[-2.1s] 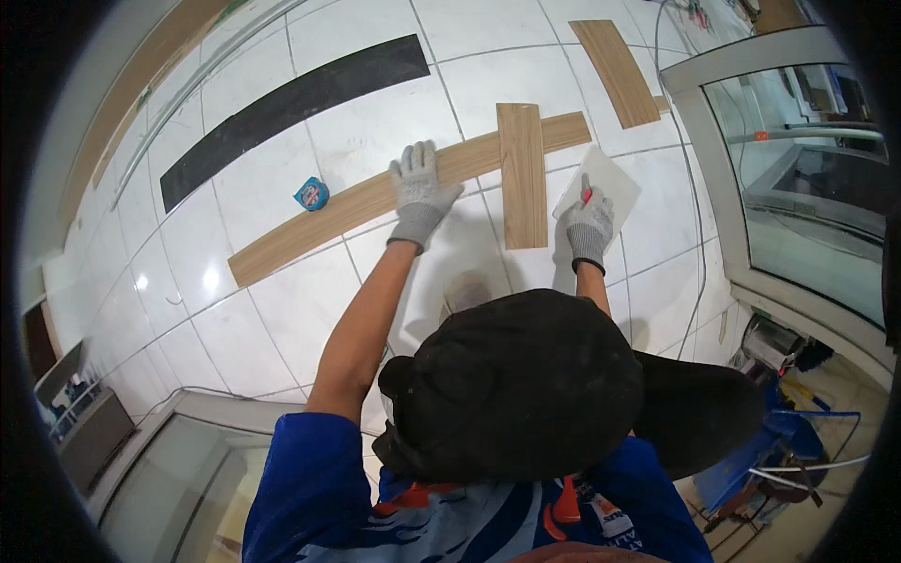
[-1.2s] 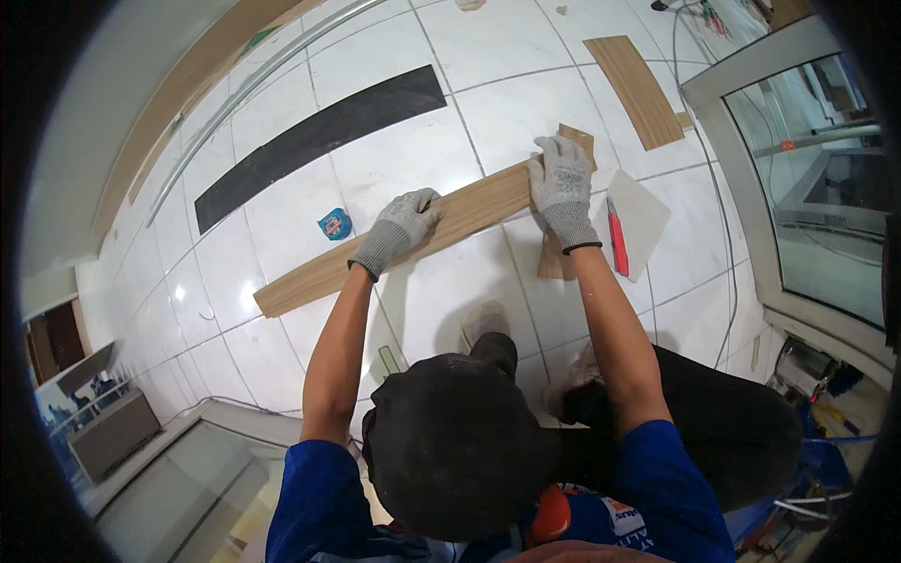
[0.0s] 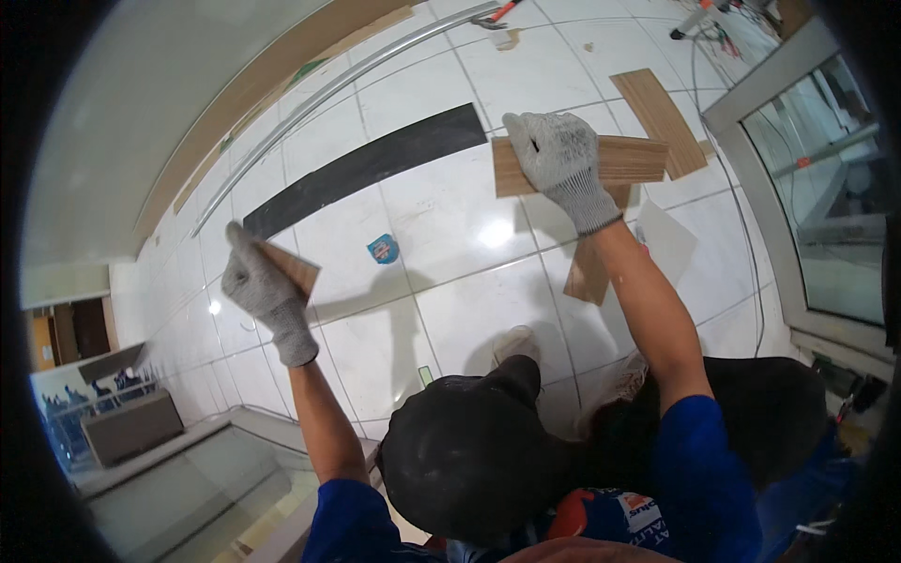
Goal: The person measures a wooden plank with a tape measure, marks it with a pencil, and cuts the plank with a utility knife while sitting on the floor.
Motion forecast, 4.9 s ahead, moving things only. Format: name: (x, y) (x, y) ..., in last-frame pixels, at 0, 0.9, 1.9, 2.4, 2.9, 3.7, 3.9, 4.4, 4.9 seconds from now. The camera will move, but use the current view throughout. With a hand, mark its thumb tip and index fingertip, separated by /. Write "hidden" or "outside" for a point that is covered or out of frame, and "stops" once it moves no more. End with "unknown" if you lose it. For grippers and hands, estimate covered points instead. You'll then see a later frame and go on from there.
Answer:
narrow wood-grain plank: (286, 267) outside hidden hidden hidden hidden hidden hidden hidden
short narrow wood-grain plank piece: (598, 162) (556, 153) stops
long wood-grain plank with black backing: (359, 166) (359, 166) (359, 166) (359, 166) (359, 166) (362, 169) (360, 189) (393, 164) (431, 268)
blue tape measure: (383, 249) (383, 249) (383, 249) (383, 249) (383, 249) (383, 249) (385, 255) (371, 224) (357, 194)
left hand: (235, 226)/(265, 269) outside (309, 536)/(306, 532) (208, 393)/(251, 401) (410, 343)/(393, 331) (391, 257)/(360, 239) (397, 265)/(365, 243) (383, 246)/(370, 242) (375, 307)/(389, 305)
right hand: (504, 135)/(513, 137) outside unknown

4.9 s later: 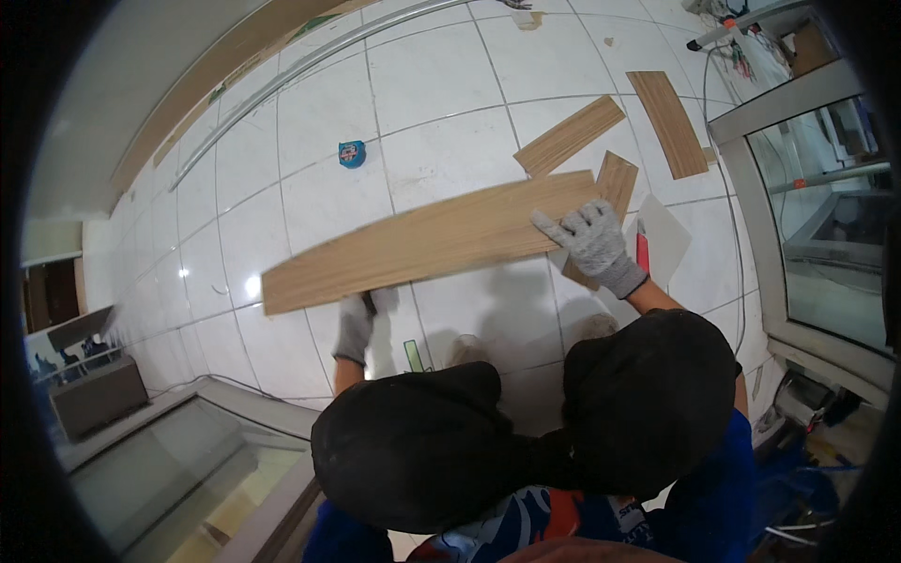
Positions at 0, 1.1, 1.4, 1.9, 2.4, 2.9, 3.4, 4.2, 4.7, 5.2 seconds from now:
short wood-grain plank piece: (608, 200) (608, 200) (608, 200) (604, 218) (633, 209) (647, 206) stops
long wood-grain plank with black backing: (429, 238) (421, 256) (422, 258) (416, 261) (417, 268) (434, 261) (431, 261) (442, 246) stops
blue tape measure: (352, 153) (352, 153) (352, 153) (352, 153) (352, 153) (352, 153) (373, 165) (535, 284) (528, 286) (587, 240)
red utility knife: (642, 249) (660, 281) (661, 284) (661, 290) stops
left hand: (359, 277)/(374, 277) (357, 273)/(327, 252) (323, 296)/(292, 300) (290, 298)/(280, 304) (274, 306)/(268, 305) (321, 215)/(295, 207) (390, 169)/(376, 164) (516, 287)/(518, 294) (503, 287)/(500, 289) (300, 275)/(296, 270)
right hand: (566, 235)/(538, 212) (656, 285)/(664, 257) (619, 269)/(629, 230) (592, 260)/(588, 211) (626, 227)/(624, 218) (573, 238)/(574, 202) (568, 236)/(569, 202) (528, 283)/(528, 275) (516, 298)/(519, 286) (585, 250)/(592, 232)

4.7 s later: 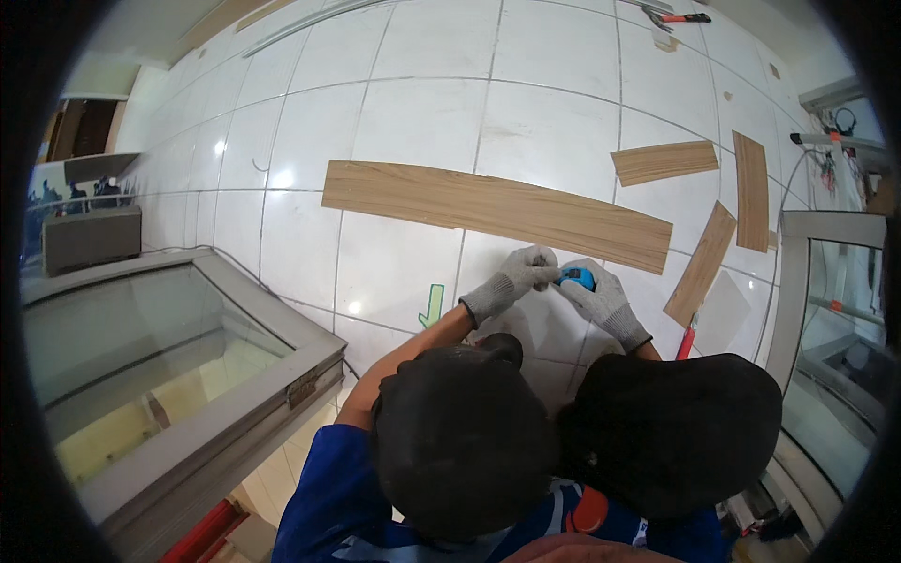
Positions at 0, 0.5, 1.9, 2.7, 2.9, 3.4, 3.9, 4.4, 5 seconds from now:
long wood-grain plank with black backing: (493, 205) (493, 205) (493, 205) (493, 205) (502, 205) (522, 208) stops
blue tape measure: (579, 279) (647, 260) (687, 251) (681, 241) (676, 232) (678, 237) stops
left hand: (555, 269)/(551, 270) (348, 178)/(345, 172) (337, 183)/(332, 177) (330, 187)/(323, 183) (322, 194)/(316, 190) (326, 195)/(318, 189) (385, 186)/(367, 172) (512, 223)/(515, 194) (549, 212)/(551, 190)
right hand: (565, 285)/(569, 274) (641, 269)/(652, 256) (681, 257)/(689, 243) (680, 247)/(677, 234) (678, 235)/(671, 223) (673, 245)/(676, 226) (670, 249)/(677, 223) (707, 296)/(727, 292) (685, 327)/(694, 335)

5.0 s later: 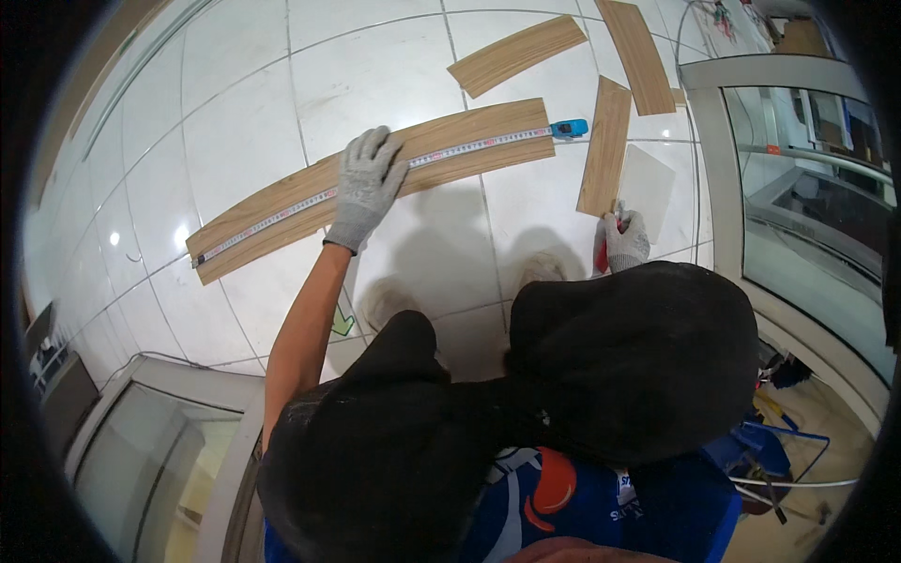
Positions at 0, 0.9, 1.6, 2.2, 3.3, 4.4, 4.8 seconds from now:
blue tape measure: (569, 129) (569, 129) (569, 129) (569, 129) (569, 129) (545, 136) (508, 195)
red utility knife: (602, 251) (464, 213) (456, 199) (453, 200) (457, 209) (563, 134) (520, 198)
left hand: (403, 163)/(395, 138) (434, 161)/(426, 129) (434, 164)/(426, 132) (437, 164)/(427, 132) (436, 162)/(428, 130) (366, 199)/(356, 179) (373, 231)/(364, 205)
right hand: (609, 217)/(622, 220) (444, 177)/(448, 209) (447, 172)/(445, 200) (445, 174)/(443, 202) (442, 177)/(449, 200) (542, 140)/(563, 119) (499, 208)/(516, 185)

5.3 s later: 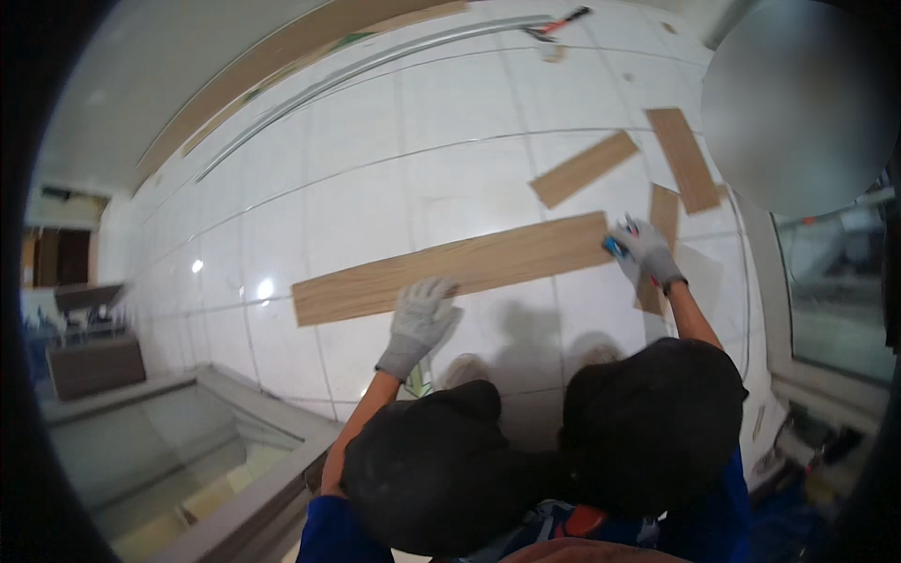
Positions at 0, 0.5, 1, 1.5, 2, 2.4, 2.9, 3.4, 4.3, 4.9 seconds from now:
short wood-grain plank piece: (659, 242) (659, 242) (659, 242) (660, 250) (578, 258) (494, 279) stops
blue tape measure: (614, 245) (699, 242) (718, 251) stops
red utility knife: (632, 228) (702, 279) (687, 285) (669, 262) (619, 285) (561, 309) (543, 305) stops
left hand: (461, 312)/(453, 283) (439, 324)/(433, 297) (453, 301)/(449, 272) (454, 299)/(446, 267) (474, 273)/(458, 240) (474, 284)/(458, 250) (493, 306)/(473, 285) (487, 307)/(474, 282) stops
right hand: (613, 236)/(625, 238) (703, 227)/(697, 242) (668, 282)/(686, 273) (641, 269)/(665, 255) (598, 263)/(605, 255) (544, 308)/(551, 301) (528, 306)/(530, 289) stops

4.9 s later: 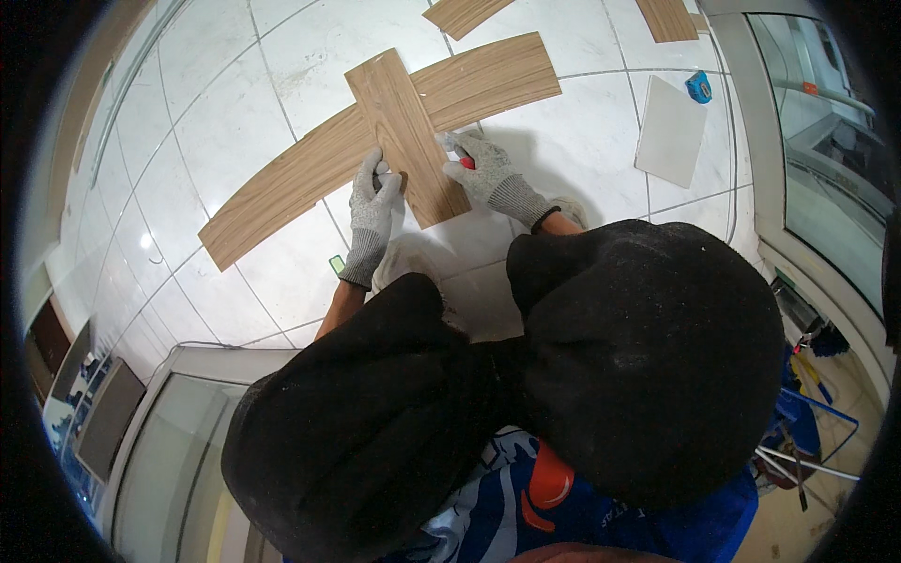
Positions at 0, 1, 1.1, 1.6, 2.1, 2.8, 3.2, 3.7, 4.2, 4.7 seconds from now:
long wood-grain plank with black backing: (366, 132) (366, 132) (366, 132) (366, 132) (366, 132) (366, 132) (366, 132) (366, 132) (366, 132) (378, 116)
red utility knife: (466, 162) (465, 159) (491, 155) (580, 104) (535, 98) (429, 116) (455, 118) (486, 122) (515, 127) (501, 105)
left hand: (397, 175)/(382, 152) (396, 168)/(378, 148) (395, 160)/(375, 143) (395, 30)/(365, 10) (415, 37)/(391, 11) (415, 37)/(394, 9) unknown
right hand: (447, 167)/(449, 136) (450, 165)/(445, 136) (465, 158)/(462, 133) (554, 103)/(546, 92) (527, 97)/(543, 106) (424, 117)/(433, 120) (423, 133)/(428, 127) (420, 121)/(430, 136) (496, 115)/(512, 131) (481, 101)/(500, 107)

